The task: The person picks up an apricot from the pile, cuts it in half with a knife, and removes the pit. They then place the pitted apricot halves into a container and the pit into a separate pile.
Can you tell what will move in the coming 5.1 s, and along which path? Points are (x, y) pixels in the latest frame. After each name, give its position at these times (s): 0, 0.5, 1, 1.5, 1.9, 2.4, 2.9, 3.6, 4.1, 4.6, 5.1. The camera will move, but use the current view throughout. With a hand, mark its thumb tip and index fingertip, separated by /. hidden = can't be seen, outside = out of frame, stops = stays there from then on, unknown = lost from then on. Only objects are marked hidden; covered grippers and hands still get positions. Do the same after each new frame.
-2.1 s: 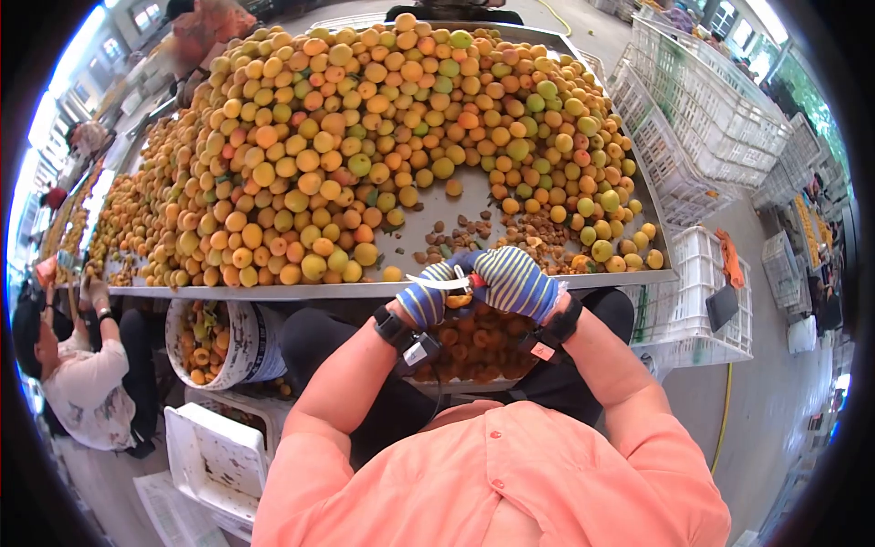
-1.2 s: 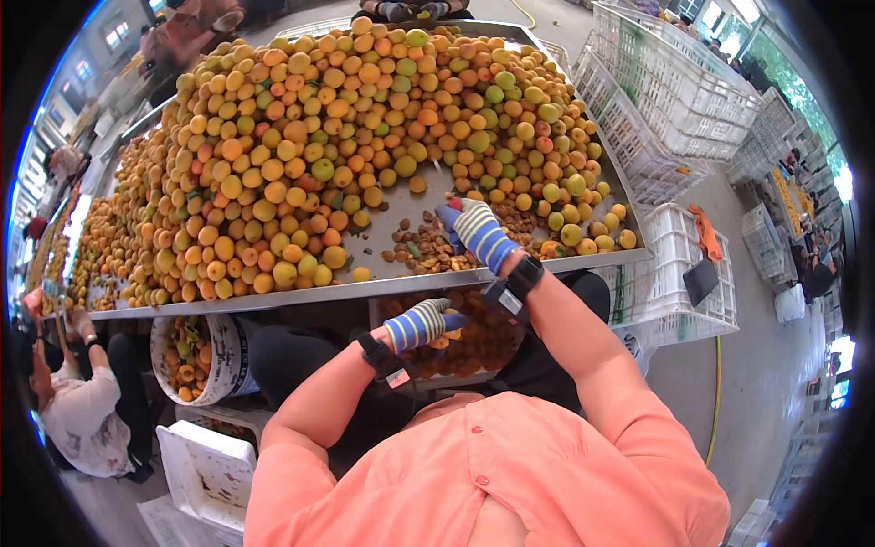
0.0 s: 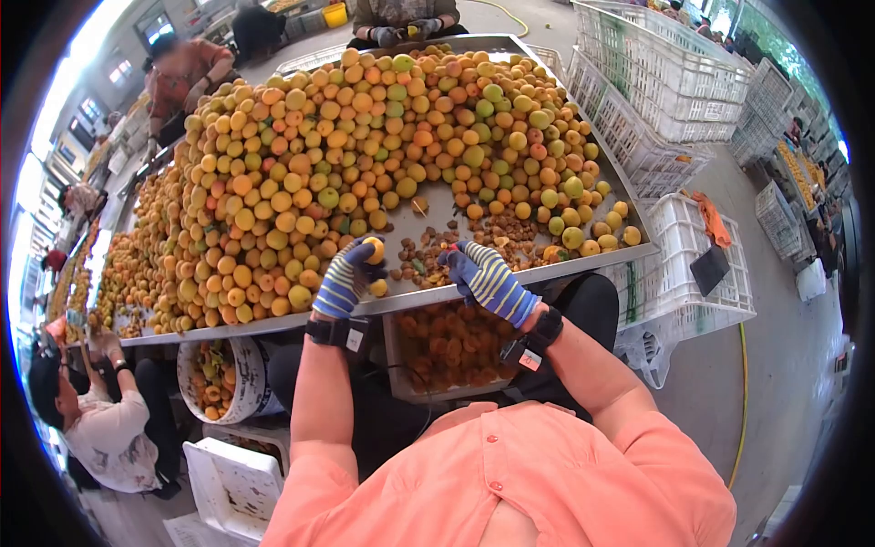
red-handled curved knife: (443, 243) (414, 232) (415, 233) (405, 219) (414, 232) (419, 241) (418, 235) (428, 232) (426, 239) (419, 256) (413, 252)
yellow apricot: (372, 250) (397, 243) (403, 248) (395, 229) (397, 228) (401, 231) (398, 227) (402, 222) (400, 231) (402, 245) (398, 240)
left hand: (367, 246)/(378, 240) (376, 235)/(402, 230) (386, 238)/(403, 235) (378, 220)/(397, 218) (376, 218)/(395, 215) (390, 218)/(395, 207) (398, 223)/(403, 212) (397, 217)/(411, 215) (404, 220)/(407, 214) (393, 230)/(393, 223) (384, 230)/(398, 226)
right hand: (452, 259)/(446, 265) (419, 244)/(411, 253) (415, 246)/(417, 249) (421, 221)/(423, 250) (416, 242)/(415, 262) (423, 253)/(428, 258) (415, 247)/(429, 252) (430, 246)/(438, 248) (431, 256)/(440, 260) (419, 266)/(435, 272) (415, 264)/(428, 265)

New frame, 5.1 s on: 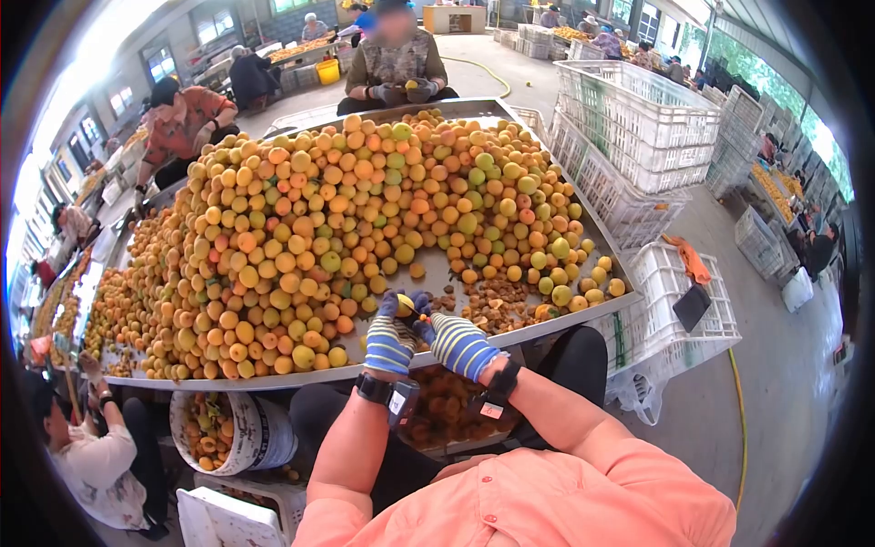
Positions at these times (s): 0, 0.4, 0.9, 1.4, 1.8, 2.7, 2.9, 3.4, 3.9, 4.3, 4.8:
red-handled curved knife: (418, 316) (415, 315) (427, 310) (455, 299) (449, 284) (415, 290) (423, 269) (432, 279) (400, 292) (407, 280) (421, 273)
yellow apricot: (403, 305) (396, 302) (404, 299) (412, 296) (441, 302) (411, 302) (409, 291) (418, 298) (408, 308) (407, 304) (420, 309)
left hand: (391, 295)/(403, 292) (400, 296)/(401, 288) (417, 303)/(377, 266) (422, 297)/(408, 288) (445, 305)/(438, 293) (402, 282)/(423, 288) (406, 282)/(410, 284) (409, 287)/(421, 290) (390, 289)/(409, 288) (403, 284)/(420, 294) (405, 291)/(419, 289)
right hand: (420, 328)/(431, 328) (415, 328)/(418, 344) (432, 324)/(437, 323) (456, 308)/(445, 318) (450, 294)/(440, 304) (408, 296)/(424, 294) (415, 276)/(415, 289) (423, 290)/(432, 295) (405, 307)/(415, 294) (400, 293)/(404, 284) (414, 280)/(416, 286)

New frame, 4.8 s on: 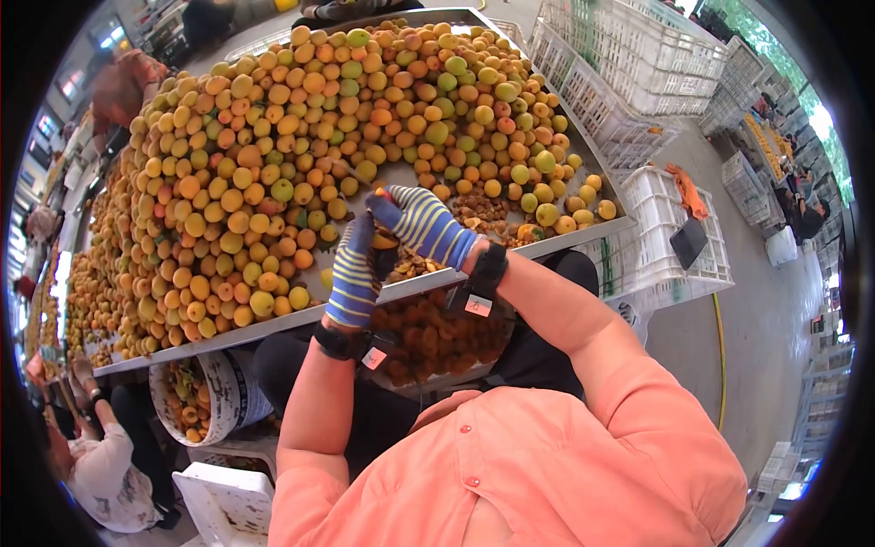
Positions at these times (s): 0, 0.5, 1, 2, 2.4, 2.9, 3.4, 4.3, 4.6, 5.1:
red-handled curved knife: (380, 193) (421, 238) (427, 247) (429, 171) (447, 165) (397, 253) (413, 244) (427, 224) (423, 234) (430, 238)
yellow apricot: (381, 237) (351, 222) (348, 240) (411, 271) (407, 264) (397, 264) (396, 246) hidden hidden hidden
left hand: (362, 216)/(379, 212) (344, 222)/(347, 214) (333, 223)/(358, 222) (409, 246)/(419, 233) (413, 246)/(418, 231) (370, 219)/(402, 227) (373, 229)/(396, 234) (417, 332)/(415, 316) (340, 273)/(344, 258) (365, 284)/(352, 278)
right hand: (371, 202)/(376, 209) (416, 251)/(423, 272) (411, 261)/(427, 266) (398, 180)/(396, 208) (427, 167)/(436, 207) (398, 265)/(392, 234) (401, 261)/(409, 249) (417, 235)/(432, 225) (417, 246)/(430, 241) (432, 261)/(441, 254)

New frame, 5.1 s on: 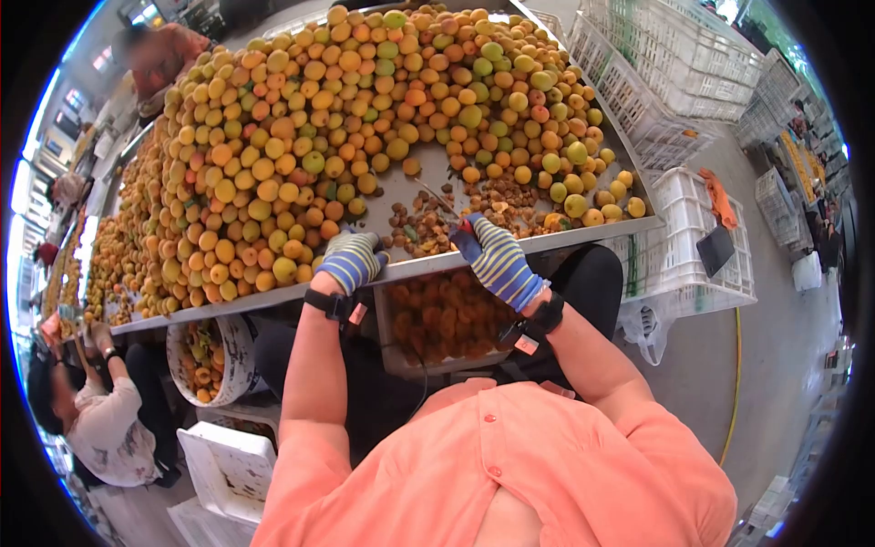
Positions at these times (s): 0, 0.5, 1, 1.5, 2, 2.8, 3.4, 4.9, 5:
red-handled curved knife: (455, 216) (433, 202) (419, 206) (403, 203) (414, 220) (416, 222) (416, 220) (428, 230) (447, 204)
yellow-orange apricot: (369, 250) (395, 215) (396, 217) (387, 213) (386, 208) (394, 212) (389, 206) (374, 202) (381, 205)
left hand: (387, 258)/(376, 251) (379, 210)/(404, 193) (391, 221)/(403, 200) (387, 215)/(394, 198) (378, 209)/(396, 197) (381, 196)/(404, 182) (386, 202)/(404, 189) (369, 203)/(377, 189) (379, 207)/(385, 190)
right hand: (455, 238)/(465, 233) (434, 226)/(438, 227) (418, 223)/(429, 223) (421, 206)/(419, 236) (413, 235)/(416, 241) (416, 240)/(432, 237) (416, 239)/(432, 234) (427, 236)/(435, 262) (439, 222)/(445, 227)

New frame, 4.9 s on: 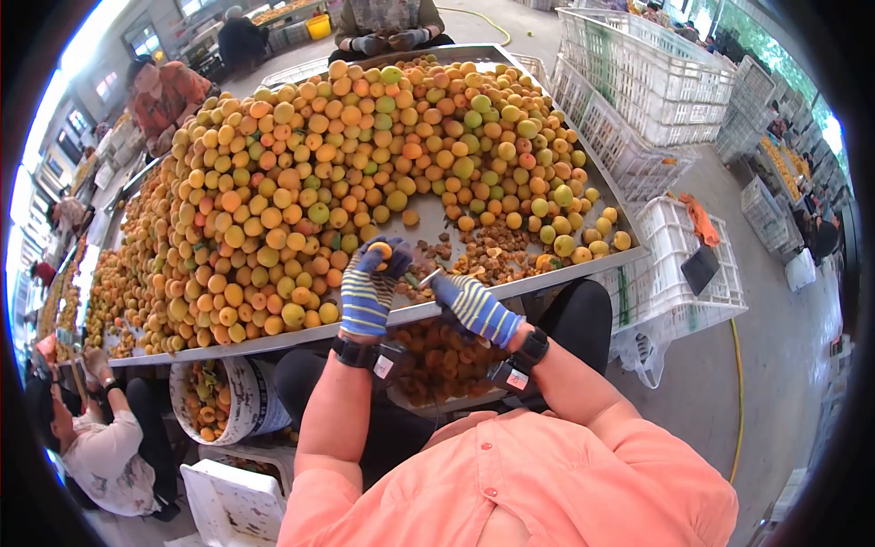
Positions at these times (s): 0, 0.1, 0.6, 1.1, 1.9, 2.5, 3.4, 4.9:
red-handled curved knife: (431, 276) (447, 252) (433, 238) (455, 193) (440, 183) (444, 168) (438, 255) (417, 251)
yellow-orange apricot: (380, 252) (387, 254) (398, 263) (398, 282) (397, 263) (418, 300) hidden hidden
red-orange apricot: (334, 278) (334, 278) (334, 278) (334, 278) (334, 278) (334, 278) (335, 266) (401, 262)
left hand: (376, 253)/(382, 239) (386, 255)/(390, 241) (392, 258)/(398, 231) (403, 263)/(407, 257) (379, 245)/(396, 243) (425, 299)/(431, 287) (349, 272)/(346, 262) (402, 259)/(404, 247)
right hand: (430, 281)/(438, 305) (440, 268)/(445, 273) (420, 260)/(432, 256) (434, 201)/(428, 221) (427, 179)/(422, 210) (426, 180)/(427, 190) (439, 270)/(447, 270) (427, 255)/(429, 280)

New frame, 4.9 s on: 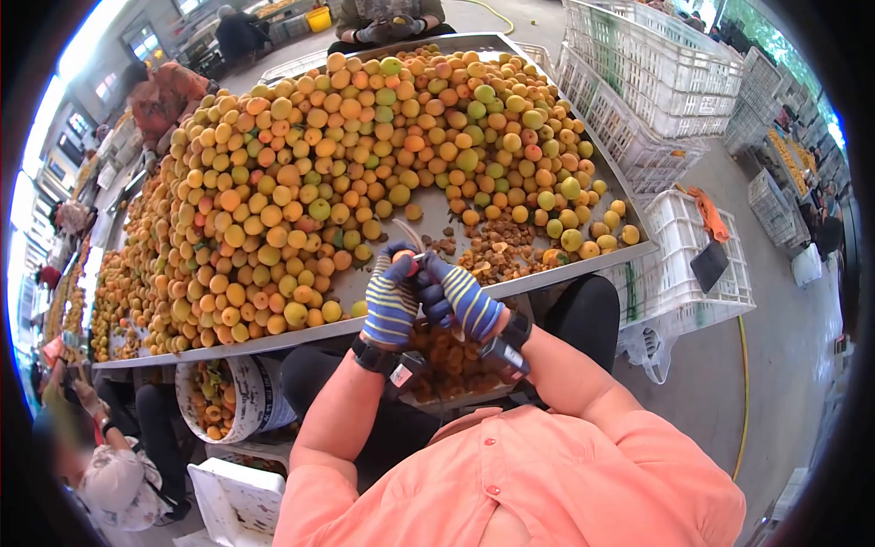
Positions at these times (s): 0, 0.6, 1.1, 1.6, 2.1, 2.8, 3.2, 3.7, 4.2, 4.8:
red-handled curved knife: (420, 250) (431, 265) (432, 265) (437, 268) (435, 261) (428, 287) (440, 230) (433, 235) (444, 227) (436, 239)
red-orange apricot: (403, 261) (393, 253) (406, 252) (414, 252) (415, 250) (389, 252) (422, 258) (416, 254) (422, 250) (432, 254)
left hand: (404, 258)/(406, 245) (384, 250)/(406, 246) (394, 251)/(411, 238) (406, 257)/(412, 240) (408, 248)/(413, 238) (375, 245)/(404, 246) (435, 259)/(420, 238) (417, 251)/(417, 239) (425, 252)/(422, 234) (432, 256)/(428, 241)
right hand: (429, 254)/(432, 280) (431, 280)/(429, 289) (432, 280)/(436, 284) (437, 284)/(446, 284) (433, 278)/(445, 282) (430, 305)/(434, 302) (429, 249)/(438, 255) (426, 259)/(436, 256) (435, 255)/(440, 255) (428, 260)/(439, 253)

